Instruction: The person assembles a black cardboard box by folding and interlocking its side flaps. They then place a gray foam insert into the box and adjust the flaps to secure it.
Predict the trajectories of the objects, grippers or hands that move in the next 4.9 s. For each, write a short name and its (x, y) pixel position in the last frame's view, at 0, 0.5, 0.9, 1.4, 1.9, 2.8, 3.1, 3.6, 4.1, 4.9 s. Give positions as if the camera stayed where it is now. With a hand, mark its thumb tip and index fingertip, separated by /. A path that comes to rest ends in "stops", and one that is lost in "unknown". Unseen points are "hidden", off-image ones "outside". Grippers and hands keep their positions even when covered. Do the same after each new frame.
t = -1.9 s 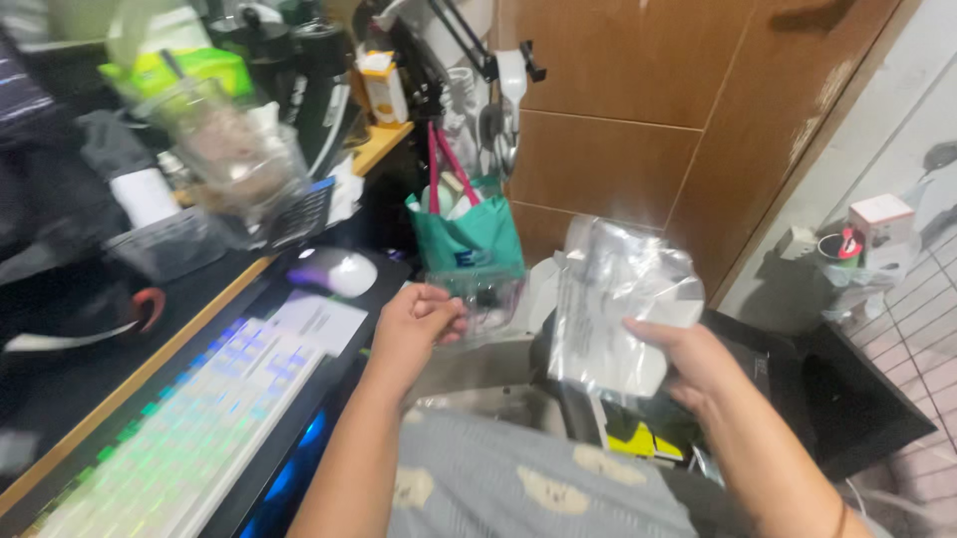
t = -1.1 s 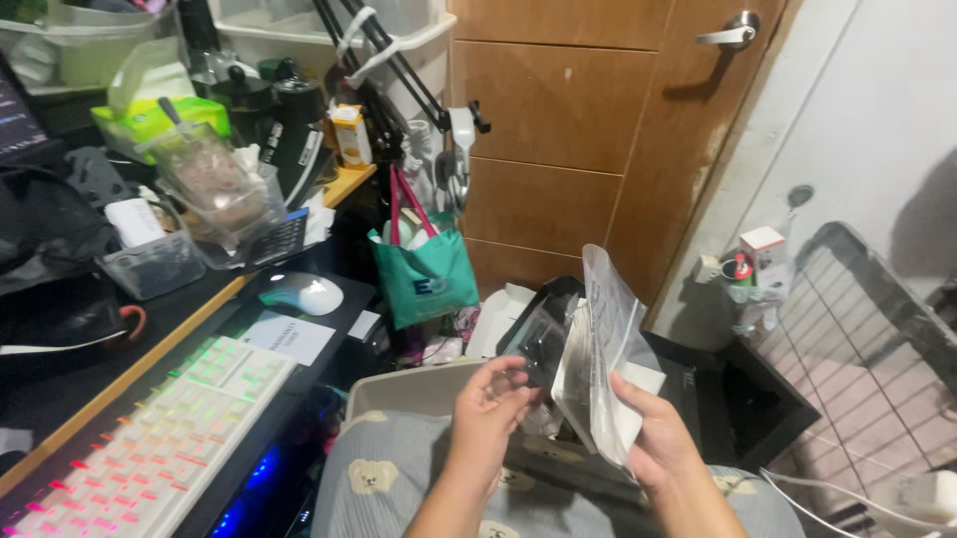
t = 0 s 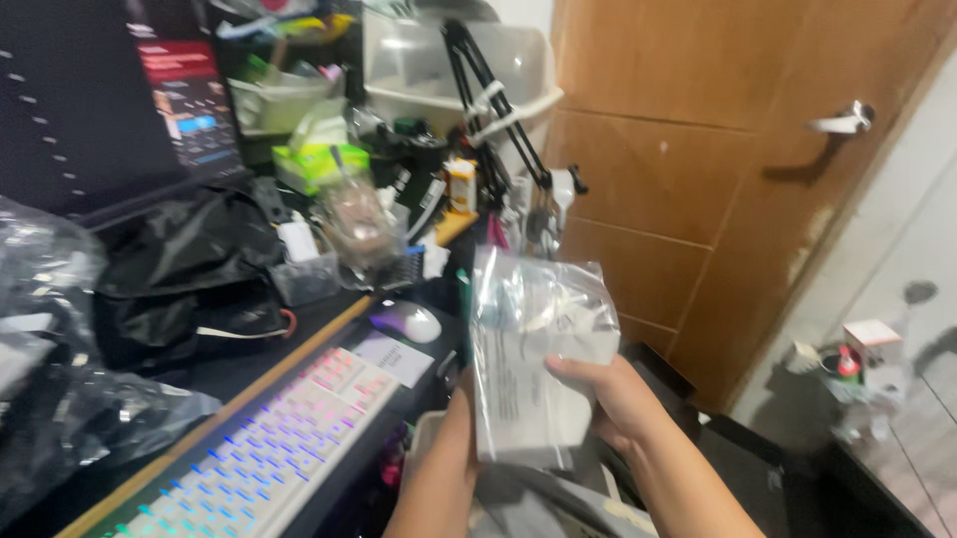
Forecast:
clear plastic bags with white papers: (538, 356) (481, 297) (415, 217) (362, 177) (279, 162) (274, 174) (276, 170) (288, 188) (288, 188) hidden
small clear plastic clamshell tray: hidden hidden hidden (424, 262) (471, 196) (485, 226) (478, 247) (575, 286) (663, 451) hidden
black ASUS cardboard box: (733, 463) (733, 463) (733, 463) (733, 463) (733, 463) (733, 463) (733, 463) (733, 463) (733, 463) (815, 422)
left hand: (501, 346)/(528, 352) (456, 312)/(475, 305) (399, 241)/(417, 235) (339, 201)/(362, 189) (264, 183)/(263, 174) (316, 191)/(194, 161) (335, 186)/(208, 155) (455, 234)/(394, 201) (574, 387)/(546, 350) (608, 420)/(585, 406)
right hand: (555, 362)/(543, 343) (503, 301)/(536, 259) (455, 235)/(450, 182) (465, 208)/(458, 217) (500, 201)/(513, 193) (505, 216)/(503, 227) (520, 231)/(510, 243) (614, 287)/(597, 296) (716, 440)/(710, 458) (699, 492)/(711, 479)

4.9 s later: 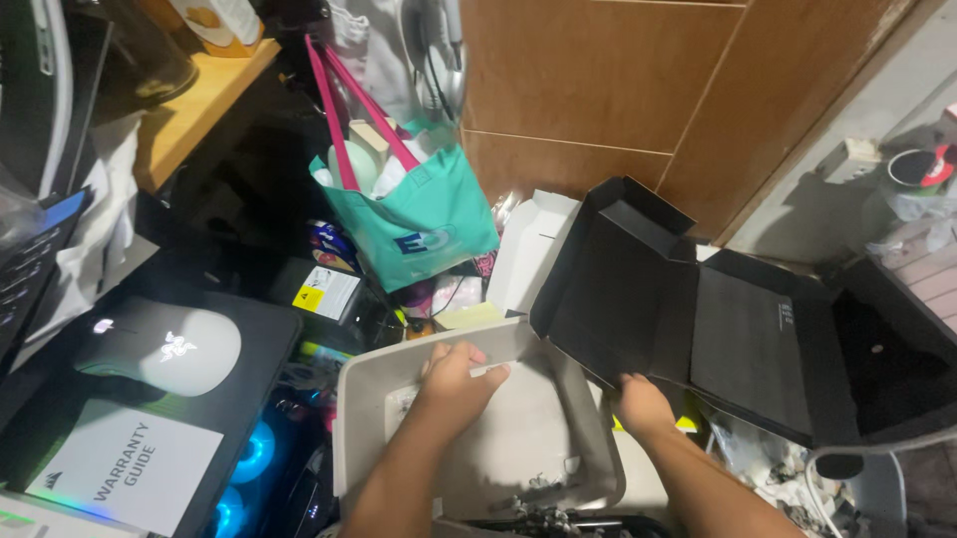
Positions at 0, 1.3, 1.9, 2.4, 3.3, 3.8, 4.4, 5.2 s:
black ASUS cardboard box: (695, 321) (594, 314) (579, 363) (592, 394) (609, 375) (598, 359) (597, 387) (605, 439)
left hand: (504, 372)/(479, 361) (488, 356)/(537, 370) (513, 371)/(535, 369) (510, 395)/(531, 393) (524, 359)/(538, 358) (514, 347)/(528, 345) (508, 365)/(526, 368) (519, 396)/(537, 406)
right hand: (611, 394)/(620, 378) (717, 378)/(688, 371) (659, 444)/(637, 431) (706, 402)/(702, 384) (718, 449)/(721, 423) outside/(604, 503) outside/(644, 462) outside/(596, 534)

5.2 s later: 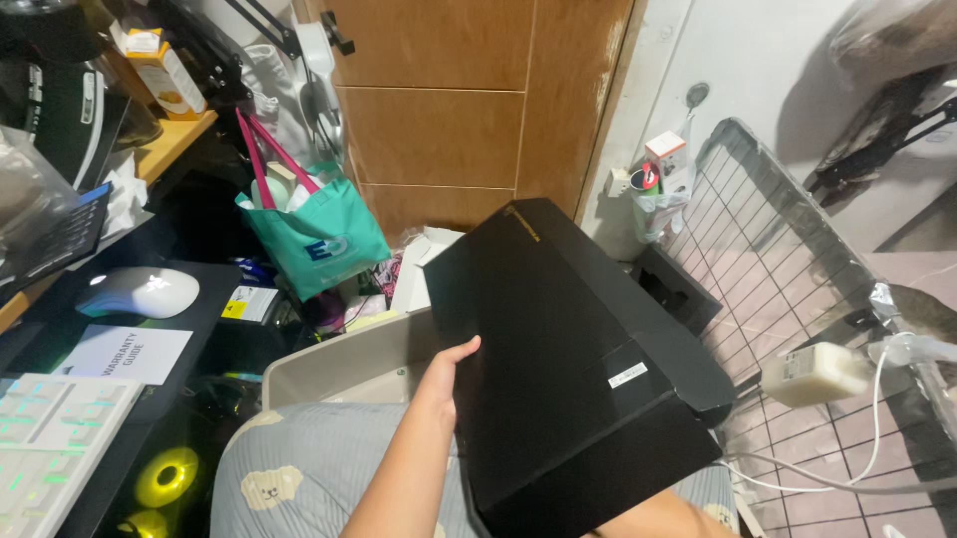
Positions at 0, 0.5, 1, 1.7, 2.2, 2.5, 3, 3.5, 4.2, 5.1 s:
black ASUS cardboard box: (568, 366) (556, 347) (531, 320) (559, 322) (520, 380) (533, 385) (529, 412) (520, 436) (479, 461) (464, 444)
left hand: (478, 336)/(496, 345) (470, 337)/(488, 340) (452, 342)/(475, 337) (273, 311)/(367, 291) (222, 403)/(270, 389) (207, 430)/(274, 409) (240, 427)/(266, 429) (230, 463)/(181, 446) (476, 528)/(435, 428) (460, 527)/(403, 423)
right hand: (572, 522)/(559, 457) (683, 414)/(681, 393) (626, 414)/(613, 377) (798, 454)/(765, 412) (761, 426)/(736, 401) (776, 375)/(751, 365) (760, 374)/(754, 392) (734, 438)/(744, 439) (696, 433)/(694, 407) (536, 297)/(542, 306)

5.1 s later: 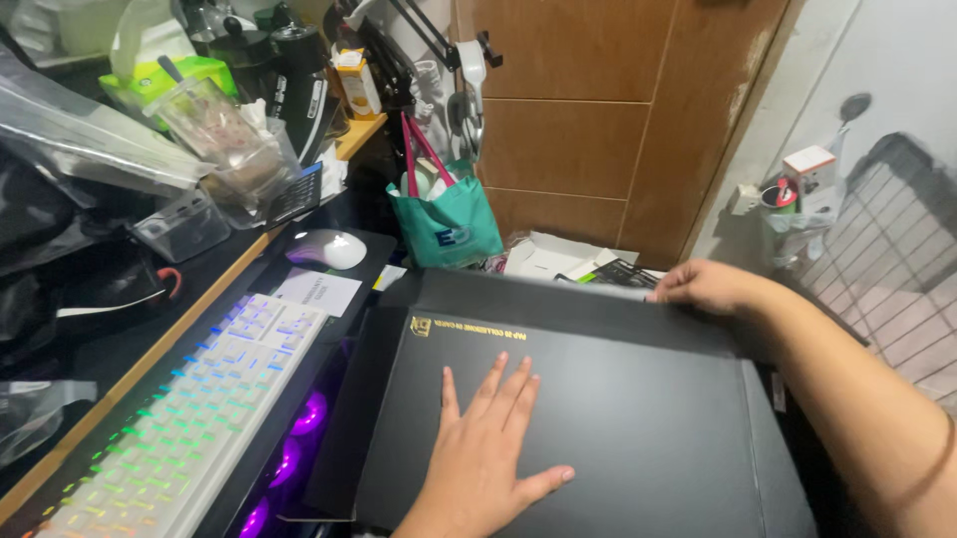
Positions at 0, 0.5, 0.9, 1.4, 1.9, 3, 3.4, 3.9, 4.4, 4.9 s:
black ASUS cardboard box: (568, 418) (619, 303) (657, 301) (635, 320) (606, 299) (661, 380) (662, 390) (681, 345) (665, 341) (617, 352)
left hand: (568, 477)/(528, 379) (507, 339)/(393, 317) (551, 309)/(557, 332) (516, 322)/(543, 326) (517, 331)/(543, 344) (559, 350)/(561, 362) (572, 356)/(561, 372) (590, 290)/(564, 295) (576, 264)/(560, 257) (546, 271)/(536, 242)
right hand: (649, 301)/(653, 311) (784, 196)/(780, 207) (812, 239)/(797, 247) (808, 304)/(801, 309) (809, 313)/(826, 324) (654, 491)/(657, 424) (711, 429)/(709, 396) (791, 259)/(809, 240) (801, 267)/(805, 270) (877, 321)/(815, 320)

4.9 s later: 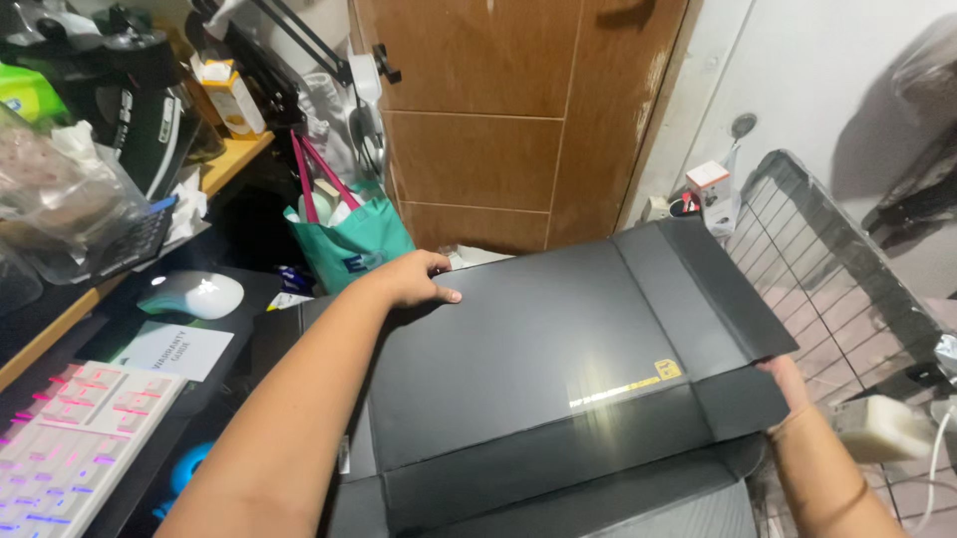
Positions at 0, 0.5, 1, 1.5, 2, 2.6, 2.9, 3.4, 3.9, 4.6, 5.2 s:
black ASUS cardboard box: (538, 381) (530, 390) (560, 306) (575, 310) (533, 455) (514, 469) (517, 466) (517, 465) (527, 475) (533, 469) (538, 475)
left hand: (458, 302)/(449, 269) (449, 302)/(438, 281) (451, 261)/(441, 230) (470, 339)/(480, 318) (481, 524)/(493, 467) (474, 479)/(448, 457) (435, 438)/(379, 388) (425, 437)/(358, 393) (416, 453)/(446, 408) (424, 452)/(451, 402) (430, 453)/(453, 407)
right hand: (775, 331)/(723, 330) (723, 415)/(712, 398) (752, 348)/(741, 331) (821, 345)/(743, 326) (715, 415)/(740, 374) (652, 443)/(697, 401) (652, 446)/(701, 401) (690, 449)/(738, 412) (776, 469)/(806, 434) (774, 479)/(854, 494) (703, 471)/(778, 458)

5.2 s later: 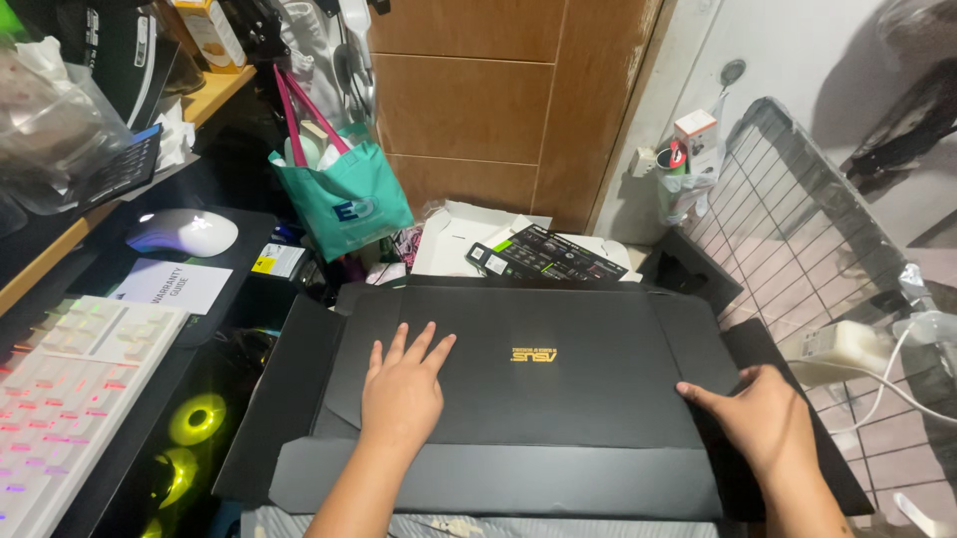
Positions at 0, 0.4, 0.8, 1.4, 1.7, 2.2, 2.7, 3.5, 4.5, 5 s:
black ASUS cardboard box: (531, 396) (530, 401) (532, 402) (529, 399) (516, 396) (498, 395) stops
left hand: (428, 376)/(450, 335) (431, 378)/(452, 338) (431, 380)/(451, 339) (633, 384)/(649, 357) (638, 398)/(653, 369) (635, 401)/(652, 373) (618, 403)/(644, 369) (641, 407)/(652, 373) (651, 498)/(649, 367) (652, 498)/(647, 369)
right hand: (683, 389)/(750, 377) (683, 391)/(689, 359) (591, 403)/(639, 363) (609, 411)/(646, 357) (819, 420)/(834, 410) (790, 493)/(765, 467) (684, 447)/(678, 386) (791, 494)/(792, 412) outside/(679, 516) (716, 340)/(729, 336)

